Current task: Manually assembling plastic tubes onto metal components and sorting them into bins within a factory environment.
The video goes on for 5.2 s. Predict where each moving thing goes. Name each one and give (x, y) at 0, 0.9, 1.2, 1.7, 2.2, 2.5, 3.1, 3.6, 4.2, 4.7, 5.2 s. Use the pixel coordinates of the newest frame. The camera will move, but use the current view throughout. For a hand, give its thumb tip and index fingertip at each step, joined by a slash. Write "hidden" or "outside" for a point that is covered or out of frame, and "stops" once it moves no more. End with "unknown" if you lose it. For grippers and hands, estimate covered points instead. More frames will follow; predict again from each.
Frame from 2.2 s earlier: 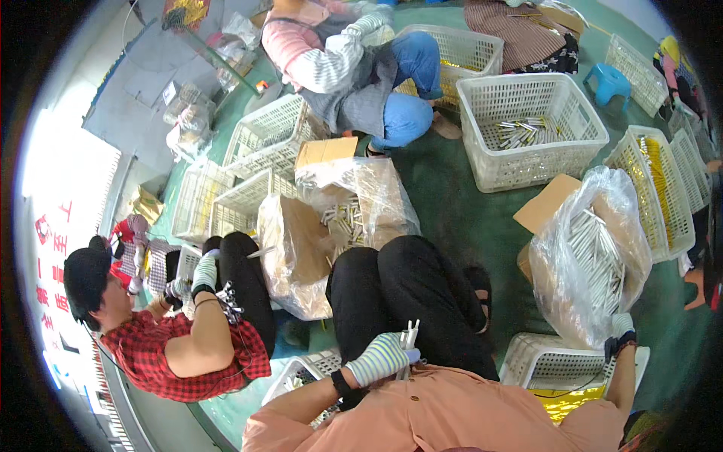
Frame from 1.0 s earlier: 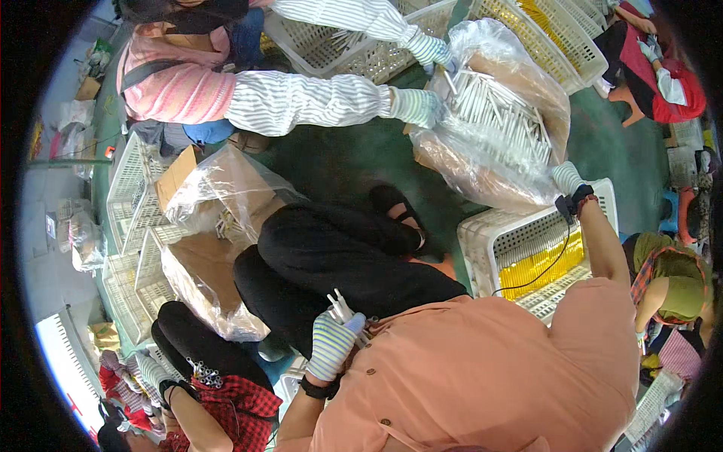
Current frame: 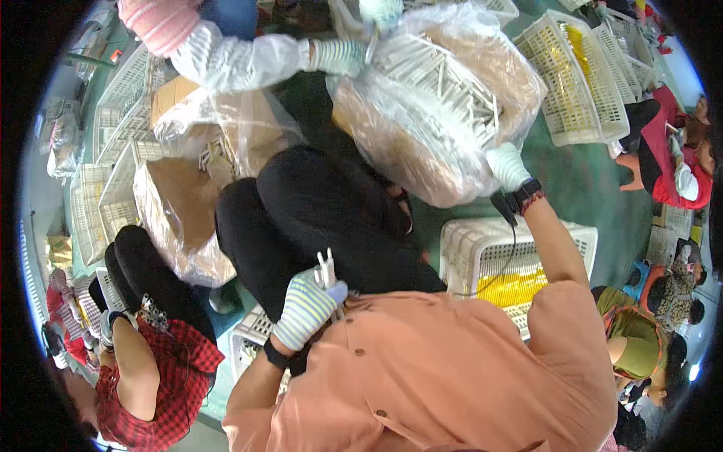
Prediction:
bunch of white and silver tubes: (329, 278) (272, 298) (297, 291) (352, 248) (306, 212) (282, 218) (281, 237) (223, 241) (293, 275) (326, 273) (307, 274)
silver metal tube with gold tip: hidden hidden (370, 267) (355, 183) (356, 141) (348, 140) (335, 204) (334, 168) (344, 231) (355, 246) (329, 228)
silver metal tube with gold tip: hidden hidden hidden hidden (349, 238) (332, 237) stops
left hand: (341, 284)/(333, 291) (272, 285)/(292, 278) (315, 291)/(324, 284) (353, 259)/(349, 244) (314, 198)/(336, 200) (294, 216)/(308, 205) (299, 240)/(308, 231) (233, 215)/(230, 194) (300, 270)/(289, 256) (327, 279)/(320, 264) (316, 283)/(306, 277)
right hand: (491, 159)/(493, 160) (345, 284)/(349, 280) (369, 272)/(358, 259) (363, 193)/(350, 181) (357, 154)/(351, 138) (352, 150)/(346, 138) (345, 211)/(338, 198) (341, 180)/(341, 175) (355, 232)/(347, 219) (357, 248)/(352, 237) (356, 222)/(350, 209)

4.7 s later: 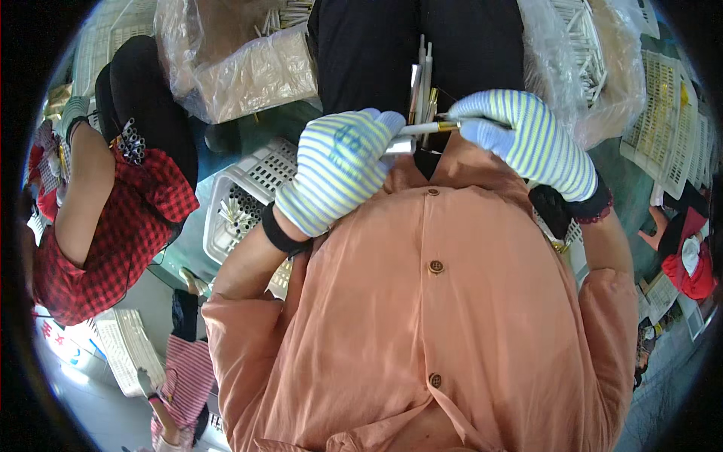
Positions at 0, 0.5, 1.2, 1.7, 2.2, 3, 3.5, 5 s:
bunch of white and silver tubes: (398, 139) (367, 131) (341, 83) (343, 84) (313, 69) (349, 97) (380, 80) (388, 224)
silver metal tube with gold tip: (459, 124) (452, 86) hidden hidden hidden hidden hidden hidden
silver metal tube with gold tip: hidden hidden hidden hidden (424, 42) (437, 164) stops
left hand: (394, 147)/(394, 124) (375, 146)/(362, 135) (346, 91)/(363, 99) (349, 95)/(368, 103) (323, 84)/(352, 92) (357, 115)/(367, 119) (384, 100)/(390, 106) (379, 231)/(384, 201)
right hand: (465, 129)/(457, 112) (500, 101)/(491, 81) (418, 143)/(413, 139) (429, 116)/(423, 104) (432, 0)/(414, 38) (433, 132)/(441, 120) (572, 75)/(575, 64) (452, 210)/(451, 190)

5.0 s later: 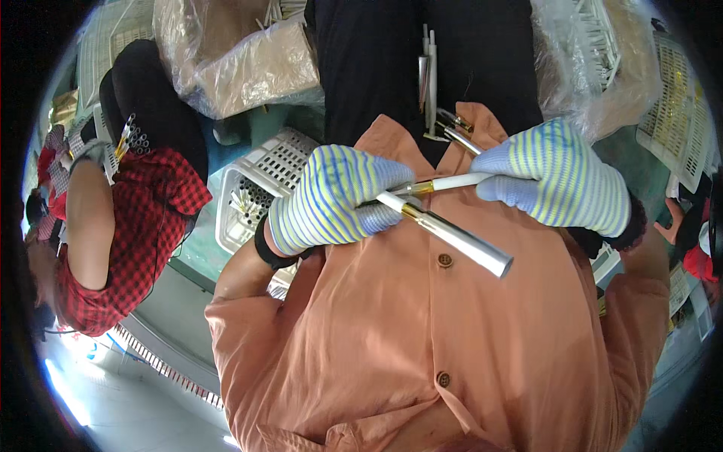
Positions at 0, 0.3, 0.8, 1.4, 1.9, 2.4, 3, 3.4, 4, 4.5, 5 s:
bunch of white and silver tubes: (412, 207) (375, 120) (271, 108) (302, 102) (337, 112) (394, 142) (401, 100) (379, 120) outside (270, 10) (229, 198)
silver metal tube with gold tip: (423, 82) (423, 82) (423, 82) (435, 79) (447, 76) hidden hidden hidden hidden hidden hidden
white plastic tube: (461, 181) (454, 85) (242, 66) (278, 54) (338, 68) (421, 128) (415, 81) (390, 116) hidden hidden hidden
white plastic tube: hidden hidden hidden hidden (427, 95) (427, 95) hidden hidden hidden hidden (463, 86)
left hand: (403, 214)/(409, 181) (363, 141)/(368, 118) (309, 111)/(318, 113) (327, 106)/(352, 113) (362, 135)/(371, 132) (403, 158)/(402, 155) (396, 133)/(399, 130) (382, 132)/(383, 119) (292, 8)/outside (299, 42)/(322, 29) (241, 218)/(247, 215)
right hand: (484, 192)/(482, 169) (468, 45)/(450, 27) (443, 57)/(447, 49) (434, 82)/(425, 77) (471, 81)/(446, 54) (466, 122)/(460, 109) (445, 101)/(420, 46) (438, 130)/(432, 112) (382, 66)/(402, 65) (375, 118)/(404, 106) (492, 24)/(480, 24)

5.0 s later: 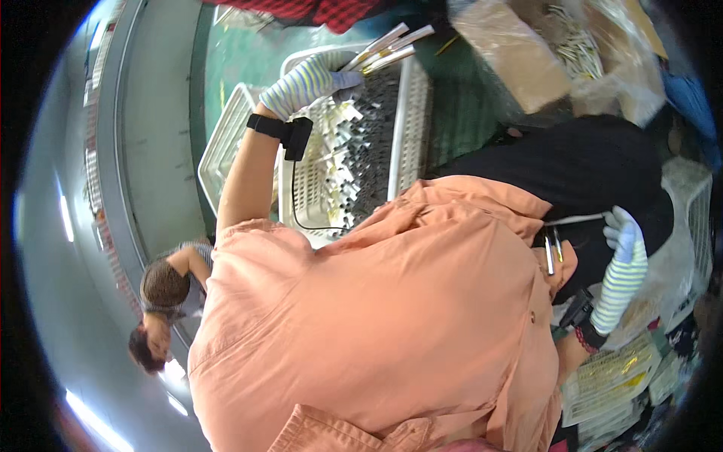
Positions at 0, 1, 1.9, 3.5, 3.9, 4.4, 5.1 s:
plastic-lined cardboard box of white tubes: (661, 277) (661, 277) (622, 258) (630, 272) stops
white plastic tube: (576, 219) (592, 234) hidden (543, 232) (544, 227) (550, 225) (580, 229)
left hand: (363, 76)/(363, 81) (339, 100)/(349, 88) (557, 206)/(566, 221) (543, 226)/(546, 219) (535, 230)/(544, 219) (544, 219)/(554, 219) (571, 235)/(570, 224)
right hand: (630, 222)/(618, 211) (632, 230)/(625, 221) (631, 271)/(628, 267) (618, 272)/(619, 270) (630, 317)/(633, 316) (575, 417)/(568, 429) (580, 413)/(575, 417)

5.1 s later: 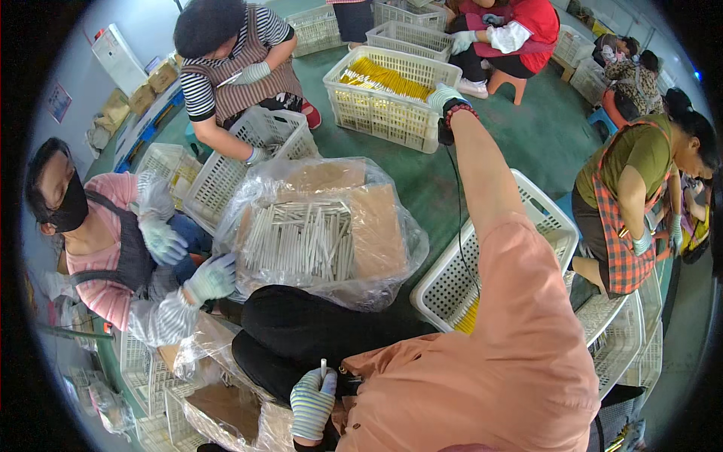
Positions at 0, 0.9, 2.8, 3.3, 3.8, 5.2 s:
plastic-lined cardboard box of metal components: (226, 390) (226, 390) (245, 406) (236, 407) (228, 419) (261, 408)
empty white plastic crate: (411, 40) (411, 40) hidden (377, 62) (372, 84) (191, 356)
white plastic tube: (323, 371) (340, 374) (338, 388) stops
left hand: (331, 375)/(329, 373) (346, 383)/(338, 381) (286, 422)/(286, 415) (275, 446)/(270, 436) outside/(265, 446) (292, 403)/(297, 383)
right hand: (425, 96)/(434, 90) (427, 75)/(440, 54) unknown

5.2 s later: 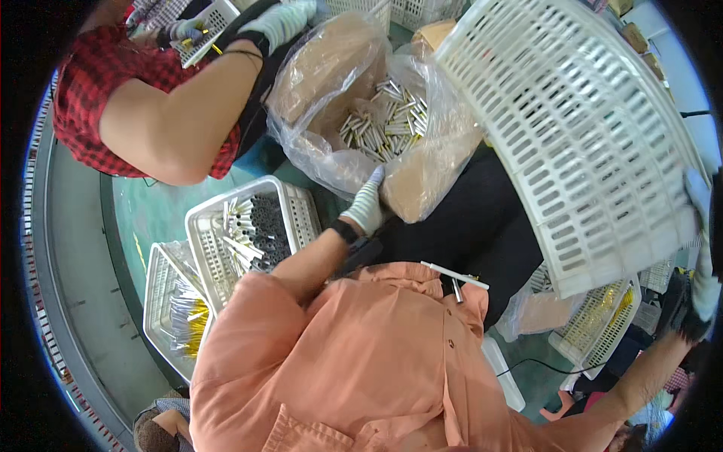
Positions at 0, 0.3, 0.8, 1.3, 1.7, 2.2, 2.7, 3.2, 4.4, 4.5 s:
plastic-lined cardboard box of metal components: (375, 119) (373, 117) (341, 155) (339, 153) (331, 154) (327, 153) (323, 155) (325, 155) (489, 325) (537, 323)
empty white plastic crate: (571, 141) (565, 108) (502, 52) (443, 53) (445, 64) (443, 61) (456, 57) (456, 57) hidden hidden
left hand: (382, 165)/(400, 172) (367, 203)/(378, 191) (317, 257)/(323, 243) (317, 232)/(318, 230) (308, 221)/(309, 220) (302, 212)/(304, 206) (295, 217)/(297, 213) (284, 226)/(285, 232) (294, 217)/(298, 183) (411, 171)/(439, 136)
right hand: (691, 178)/(694, 160) (670, 100)/(669, 81) (591, 7)/(589, 5) (488, 3)/(495, 3) (480, 17)/(488, 19) (477, 16)/(479, 17) (419, 92)/(446, 95) (400, 122)/(402, 121) (597, 385)/(596, 381) (603, 397)/(599, 399)

